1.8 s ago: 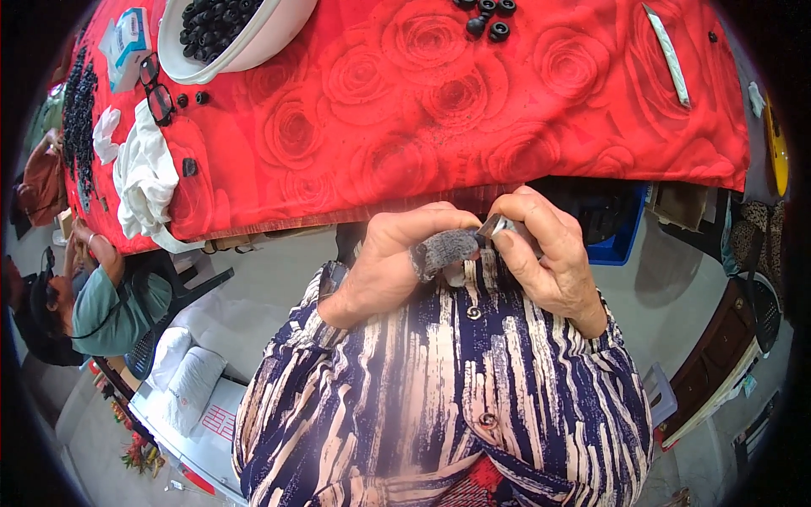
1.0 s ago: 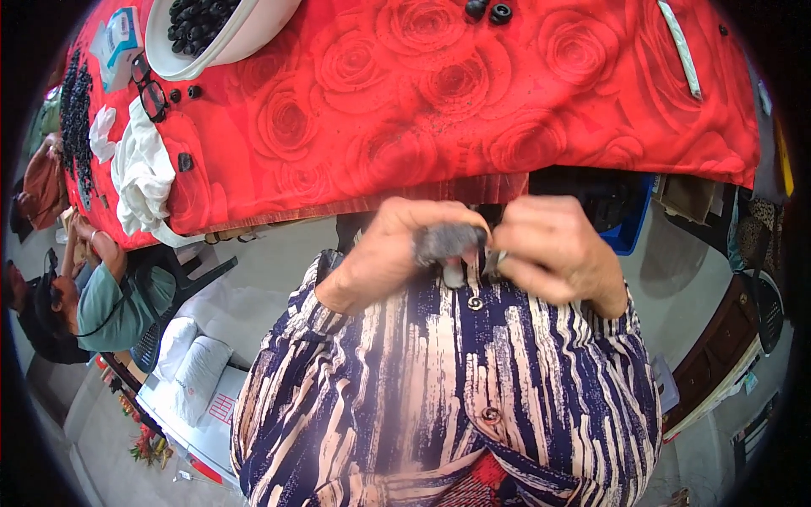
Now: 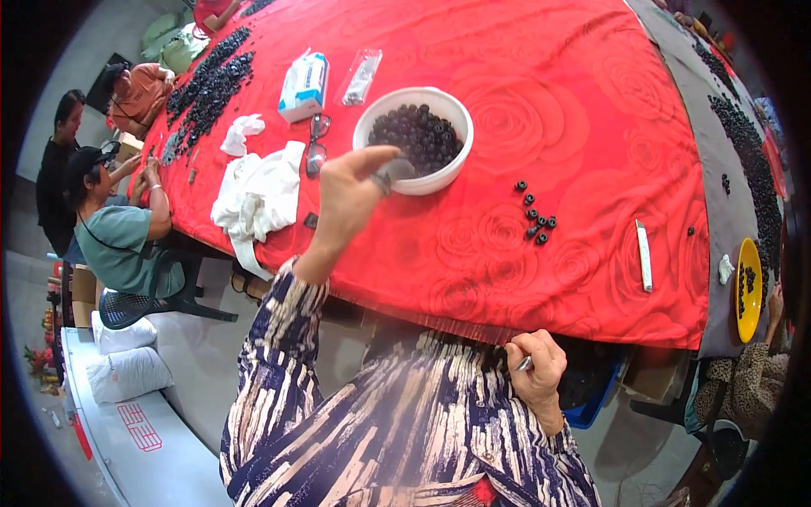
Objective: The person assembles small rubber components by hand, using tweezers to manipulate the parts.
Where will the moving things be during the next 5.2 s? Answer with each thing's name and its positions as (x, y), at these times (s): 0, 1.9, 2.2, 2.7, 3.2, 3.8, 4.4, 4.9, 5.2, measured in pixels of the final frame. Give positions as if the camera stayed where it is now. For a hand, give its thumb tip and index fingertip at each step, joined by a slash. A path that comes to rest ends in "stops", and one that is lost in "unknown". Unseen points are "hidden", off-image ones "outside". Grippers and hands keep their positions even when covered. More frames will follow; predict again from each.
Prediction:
small metal blade tool: (525, 364) (522, 348) (526, 350) (532, 353) (535, 355) (536, 336) (538, 354) stops
small black rubber cap: (532, 232) (532, 232) (532, 232) (532, 232) (528, 226) (507, 316) (509, 323) stops
left hand: (402, 171)/(398, 156) outside (469, 499)/outside (471, 280)/(479, 263) (519, 231)/(521, 217) (492, 306)/(504, 311) (501, 322)/(512, 329) (496, 314)/(514, 308) (502, 317)/(516, 311)
right hand: (508, 345)/(517, 344) (502, 333)/(508, 332) (504, 332)/(510, 331) (518, 334)/(522, 335) (519, 339)/(529, 335) (508, 322)/(515, 306) (509, 332)/(518, 320) (510, 326)/(520, 315) (514, 330)/(525, 317)

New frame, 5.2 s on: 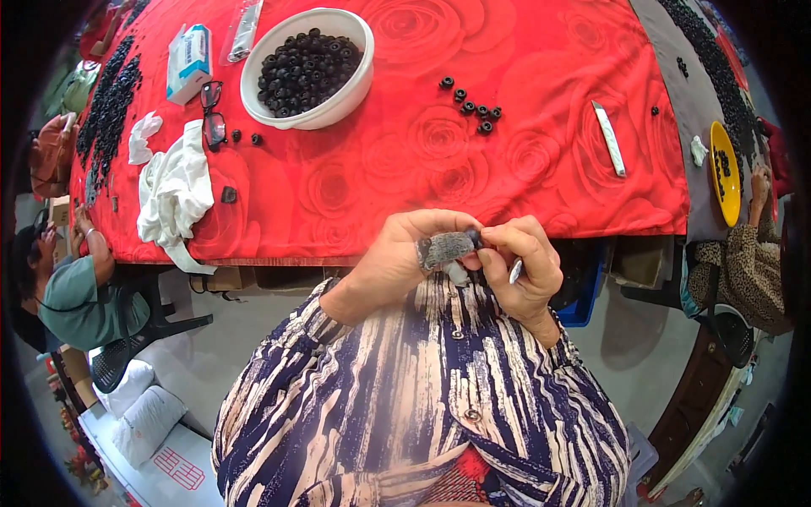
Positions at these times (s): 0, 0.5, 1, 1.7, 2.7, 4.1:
small metal blade tool: (516, 271) (504, 288) (505, 289) (505, 310) (475, 260) (469, 267)
small black rubber cap: (474, 238) (480, 259) (473, 262) (460, 262) (464, 264) (461, 272)
left hand: (461, 237)/(476, 226) (466, 260)/(480, 252) (460, 263)/(473, 255) (455, 279)/(469, 263) (447, 277)/(464, 260) (440, 275)/(460, 265)
right hand: (479, 248)/(488, 231) (464, 274)/(470, 237) (461, 278)/(469, 245) (466, 289)/(478, 260) (476, 265)/(475, 250) (474, 273)/(470, 262)

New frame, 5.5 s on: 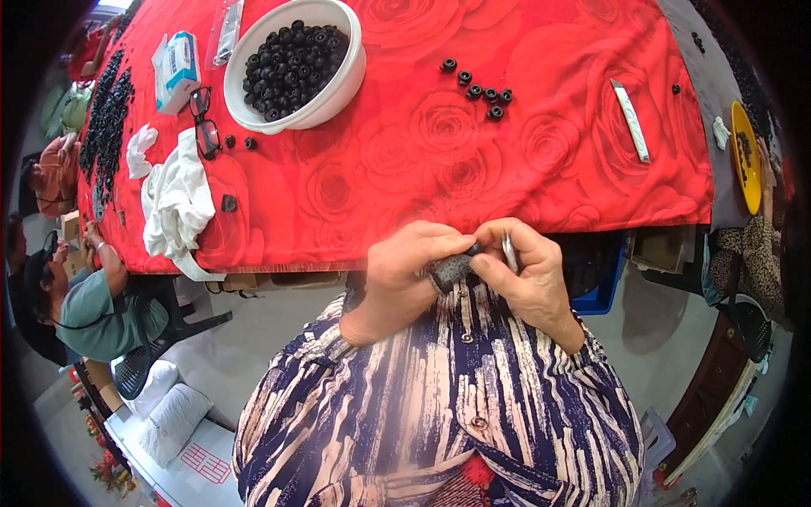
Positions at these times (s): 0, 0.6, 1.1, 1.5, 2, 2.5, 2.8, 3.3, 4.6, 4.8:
small metal blade tool: (509, 252) (521, 284) (524, 297) (545, 239) (543, 217) (549, 220) (543, 240) (528, 277) (490, 259) (490, 261)
small black rubber cap: (474, 251) (481, 273) (485, 249) hidden hidden hidden hidden hidden hidden hidden
small black rubber cap: (449, 66) (449, 66) (449, 66) (449, 66) (448, 68) (460, 142) (467, 206) (482, 253) (480, 269) (479, 272)
left hand: (467, 266)/(468, 241) (467, 268)/(481, 269) (465, 251)/(476, 237) (258, 81)/(232, 54) (434, 69)/(437, 53) (438, 77)/(438, 66) (445, 196)/(467, 193) (473, 256)/(490, 250) (458, 270)/(478, 256) (457, 270)/(477, 256)
right hand: (474, 261)/(478, 243) (479, 286)/(477, 258) (487, 262)/(496, 254) (520, 210)/(532, 207) (520, 203)/(532, 196) (526, 203)/(536, 197) (495, 229)/(505, 196) (479, 266)/(482, 239) (492, 268)/(487, 249) (492, 270)/(488, 252)

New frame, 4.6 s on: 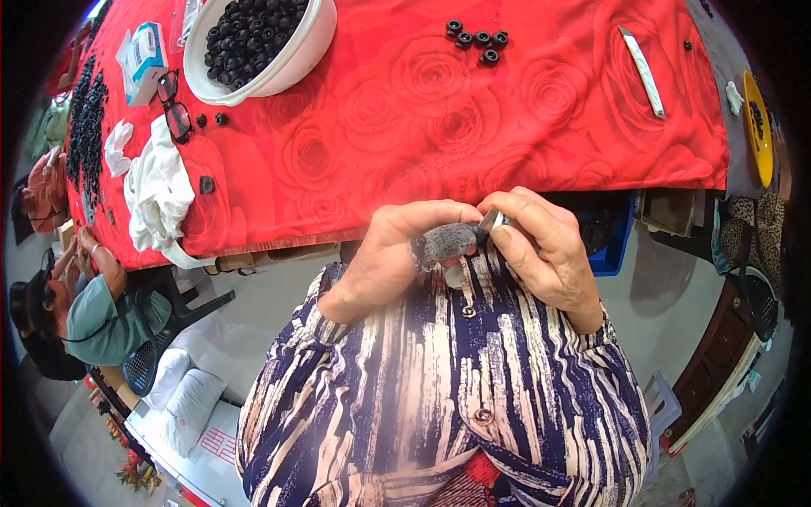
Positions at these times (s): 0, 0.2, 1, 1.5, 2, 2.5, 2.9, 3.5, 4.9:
small metal blade tool: (492, 222) (491, 224) (517, 217) (517, 237) (523, 287) (516, 227) (494, 220) (499, 231) (533, 141)
small black rubber cap: (480, 233) (479, 237) (460, 213) (475, 226) (480, 248) (474, 227) (481, 233) (486, 241) hidden
left hand: (455, 235)/(478, 218) (454, 236)/(477, 219) (450, 231)/(462, 205) (454, 224)/(462, 206) (469, 245)/(487, 238) (462, 233)/(478, 219) (464, 242)/(479, 221) (469, 242)/(486, 230) (354, 46)/(350, 21)
right hand: (494, 231)/(488, 210) (494, 233)/(489, 213) (504, 236)/(499, 214) (470, 241)/(477, 208) (480, 262)/(481, 233) (506, 243)/(499, 213) (496, 228)/(489, 211) (499, 247)/(493, 232) (523, 135)/(534, 124)

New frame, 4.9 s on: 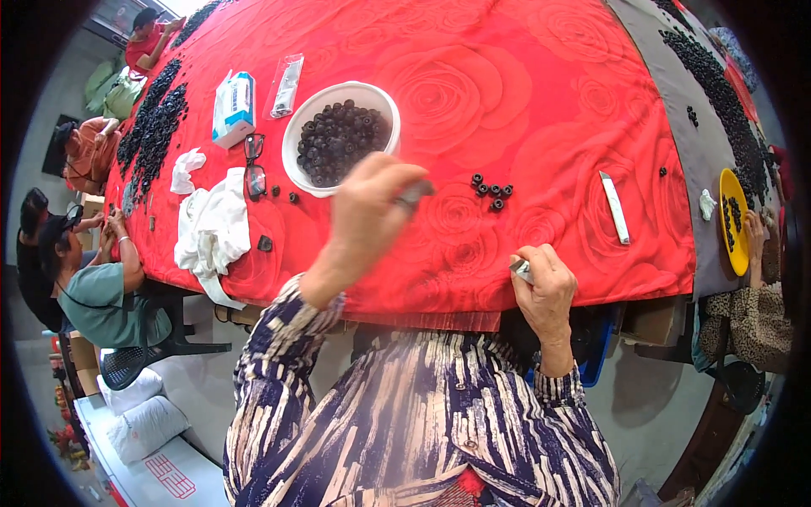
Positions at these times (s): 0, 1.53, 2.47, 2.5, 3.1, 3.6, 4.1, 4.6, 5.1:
small metal blade tool: (521, 269) (507, 330) (500, 355) (502, 348) (480, 322) (475, 321) (475, 323) (474, 328) (478, 334)
small black rubber cap: (476, 180) (472, 321) (461, 313) (458, 311) (459, 324) (463, 326) (464, 326) (464, 329) (467, 334)
left hand: (410, 182)/(412, 162) (460, 321)/(472, 315) (455, 320)/(466, 306) (452, 322)/(464, 306) (453, 339)/(466, 324) (450, 338)/(467, 324) (451, 339)/(467, 325) (452, 335)/(468, 329) (454, 339)/(469, 336)
right hand: (514, 264)/(523, 256) (471, 331)/(469, 310) (471, 318)/(472, 307) (471, 322)/(472, 311) (482, 326)/(478, 315) (477, 328)/(473, 316) (477, 328)/(473, 317) (477, 333)/(475, 324) (478, 341)/(476, 331)

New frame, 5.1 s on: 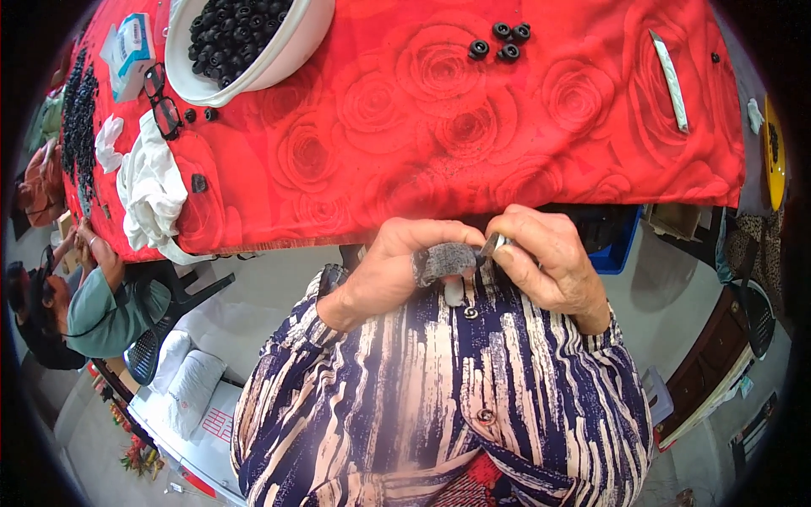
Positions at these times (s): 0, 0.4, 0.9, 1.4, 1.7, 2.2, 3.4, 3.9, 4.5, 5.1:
small metal blade tool: (494, 243) (476, 305) (517, 240) (520, 274) (520, 300) (524, 239) (499, 241) (508, 256) (518, 276) (512, 283)
small black rubber cap: (480, 256) (471, 246) (478, 235) (486, 257) (488, 253) (480, 244) (491, 254) hidden hidden hidden
left hand: (461, 255)/(482, 246) (457, 258)/(480, 248) (467, 252)/(472, 220) (466, 250)/(477, 248) (472, 255)/(494, 244) (467, 248)/(485, 235) (469, 250)/(487, 239) (475, 251)/(488, 229) (468, 238)/(486, 227) (414, 213)/(428, 192)
right hand: (494, 254)/(491, 240) (487, 298)/(487, 280) (483, 259)/(491, 224) (480, 264)/(481, 240) (482, 266)/(488, 246) (516, 254)/(505, 229) (503, 246)/(497, 234) (490, 256)/(493, 222) (479, 245)/(488, 234) (477, 239)/(491, 244)

